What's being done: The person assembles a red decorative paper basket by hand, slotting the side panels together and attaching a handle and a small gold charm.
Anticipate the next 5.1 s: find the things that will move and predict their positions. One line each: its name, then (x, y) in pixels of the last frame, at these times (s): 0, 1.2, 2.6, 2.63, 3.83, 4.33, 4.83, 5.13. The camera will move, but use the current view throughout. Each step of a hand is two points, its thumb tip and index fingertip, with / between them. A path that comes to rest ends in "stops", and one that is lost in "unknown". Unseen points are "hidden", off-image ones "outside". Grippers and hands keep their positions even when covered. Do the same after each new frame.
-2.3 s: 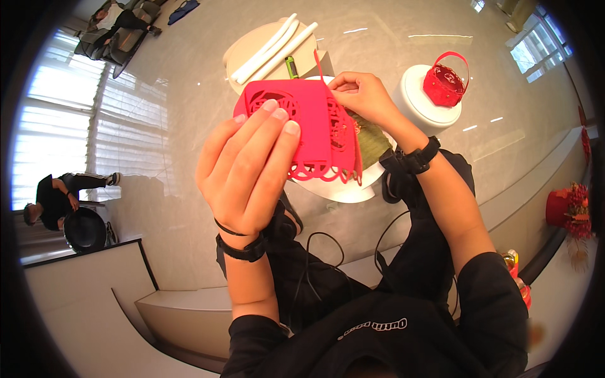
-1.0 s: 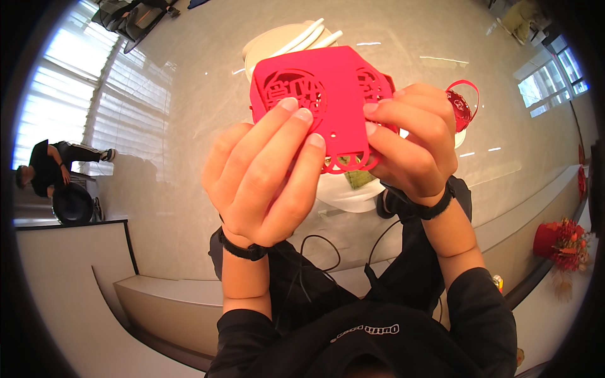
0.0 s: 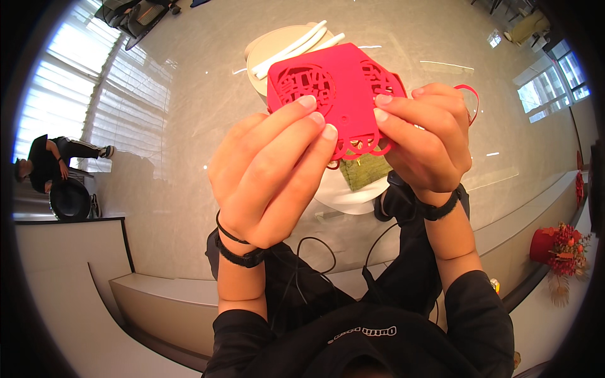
red cut-out paper basket: (331, 99) (341, 96) (264, 107) (264, 108) (279, 121) (313, 135) (336, 165) (349, 167)
small gold brad fastener: hidden hidden (327, 160) (330, 159) (349, 108) (353, 113) (359, 122) (366, 132)
left hand: (319, 146)/(327, 127) (330, 142)/(345, 130) (222, 95)/(219, 85) (222, 95)/(218, 85) (239, 95)/(233, 87) (266, 95)/(259, 91) (286, 112)/(284, 102) (311, 154)/(324, 141)
right hand: (373, 127)/(375, 112) (379, 129)/(374, 103) (335, 162)/(340, 155) (335, 161)/(340, 155) (352, 113)/(350, 114) (361, 97)/(356, 94) (370, 70)/(359, 68) (372, 128)/(367, 116)

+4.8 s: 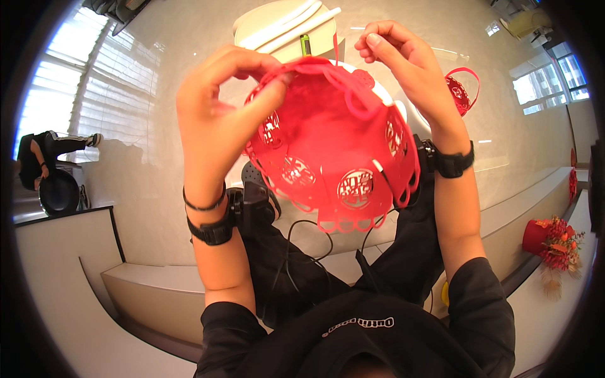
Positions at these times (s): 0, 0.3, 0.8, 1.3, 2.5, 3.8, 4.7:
red cut-out paper basket: (331, 142) (349, 142) (356, 150) (358, 181) (359, 207) (351, 176) (353, 174)
small gold brad fastener: (358, 93) (370, 102) (363, 124) hidden hidden hidden hidden
left hand: (275, 82)/(272, 70) (303, 128)/(320, 110) (335, 156)/(340, 132) (326, 158)/(343, 135) (338, 182)/(354, 156) (321, 113)/(320, 100) (317, 112)/(316, 100)
right hand: (369, 40)/(357, 38) (377, 98)/(371, 83) (382, 125)/(386, 115) (381, 139)/(377, 125) (390, 160)/(390, 151) (344, 116)/(346, 87) (360, 110)/(343, 77)

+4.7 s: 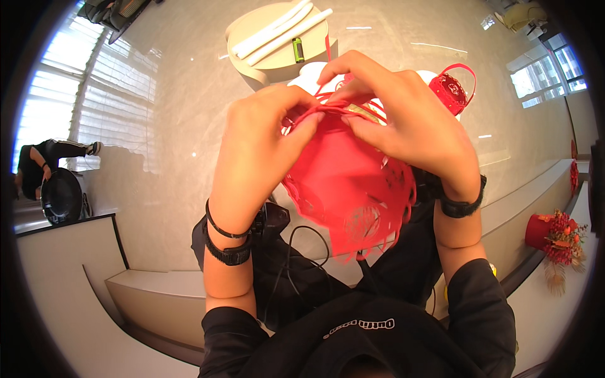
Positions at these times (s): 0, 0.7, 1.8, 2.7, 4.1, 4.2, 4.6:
red cut-out paper basket: (348, 178) (350, 160) (329, 131) (340, 138) (342, 146) stops
small gold brad fastener: hidden hidden (267, 154) (289, 164) stops
left hand: (311, 116)/(309, 104) (301, 109)/(299, 106) (275, 87)/(274, 84) (306, 98)/(306, 96) (301, 103)/(308, 98) stops
right hand: (354, 113)/(335, 79) (360, 97)/(355, 84) (345, 84)/(336, 77) (332, 86)/(339, 79) (335, 100)/(338, 92) stops

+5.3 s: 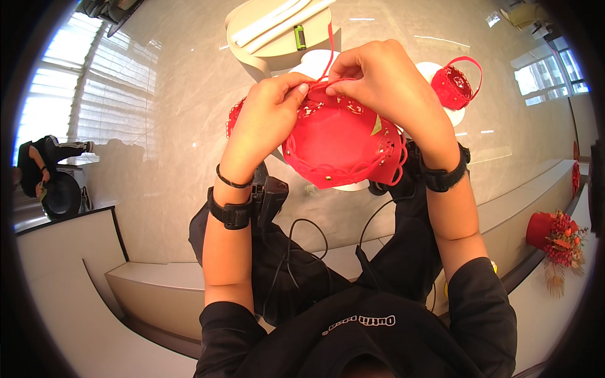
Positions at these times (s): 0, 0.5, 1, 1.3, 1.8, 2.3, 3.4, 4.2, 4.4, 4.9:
red cut-out paper basket: (342, 135) (343, 136) (342, 137) (342, 138) (342, 137) (342, 138) (341, 141) (207, 92) (198, 91) (208, 91)
left hand: (304, 87)/(311, 86) (302, 82)/(309, 82) (306, 85)/(314, 85) (308, 87)/(317, 87) (311, 84)/(322, 86) (309, 85)/(321, 88) (319, 94)/(324, 93) (167, 68)/(163, 63) (156, 75)/(155, 72) (169, 77)/(168, 74)
right hand: (339, 85)/(342, 78) (338, 91)/(340, 84) (333, 84)/(341, 77) (333, 83)/(343, 79) (333, 82)/(342, 80) (329, 82)/(338, 79) (332, 80)/(340, 78) (366, 80)/(372, 77) (361, 93)/(367, 88) (378, 60)/(384, 59)

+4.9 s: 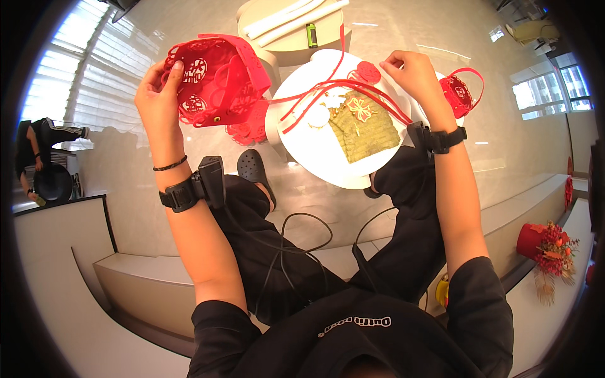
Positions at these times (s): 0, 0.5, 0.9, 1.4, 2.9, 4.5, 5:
red cut-out paper basket: (216, 80) (227, 79) (236, 82) (227, 84) (217, 54) (343, 60) (344, 61)
red handle strip: (346, 84) (346, 84) (321, 95) (421, 58) (485, 40) (449, 144) (443, 156)
left hand: (178, 62)/(176, 59) (190, 59)/(188, 54) (200, 57)/(197, 53) (188, 60)/(186, 56) (158, 46)/(156, 26) (327, 90)/(341, 78) (325, 84)/(339, 69)
right hand: (385, 64)/(390, 64) (337, 100)/(333, 94) (316, 105)/(315, 99) (420, 45)/(418, 37) (462, 26)/(470, 10) (411, 145)/(407, 102) (407, 155)/(403, 114)

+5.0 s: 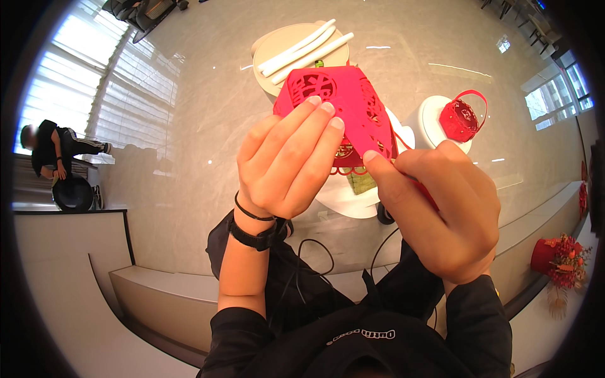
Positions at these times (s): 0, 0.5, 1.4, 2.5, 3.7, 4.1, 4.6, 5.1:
red cut-out paper basket: (336, 115) (349, 152) (376, 190) (375, 184) (370, 186) (351, 187) (335, 129) (352, 149)
red handle strip: (423, 191) (380, 157) (396, 54) (392, 44) (371, 42) (417, 68) (376, 268) (373, 291)
left hand: (324, 133)/(333, 122) (314, 114)/(316, 96) (350, 153)/(344, 140) (350, 151)/(344, 131) (347, 147)/(333, 131) (337, 137)/(332, 125) (333, 186)/(341, 181) (335, 207)/(339, 219)
right hand: (390, 192)/(380, 161) (446, 183)/(418, 107) (356, 117)/(355, 117) (357, 108)/(357, 108) (349, 117)/(347, 110) (360, 122)/(360, 109) (393, 218)/(394, 210) (400, 252)/(399, 262)

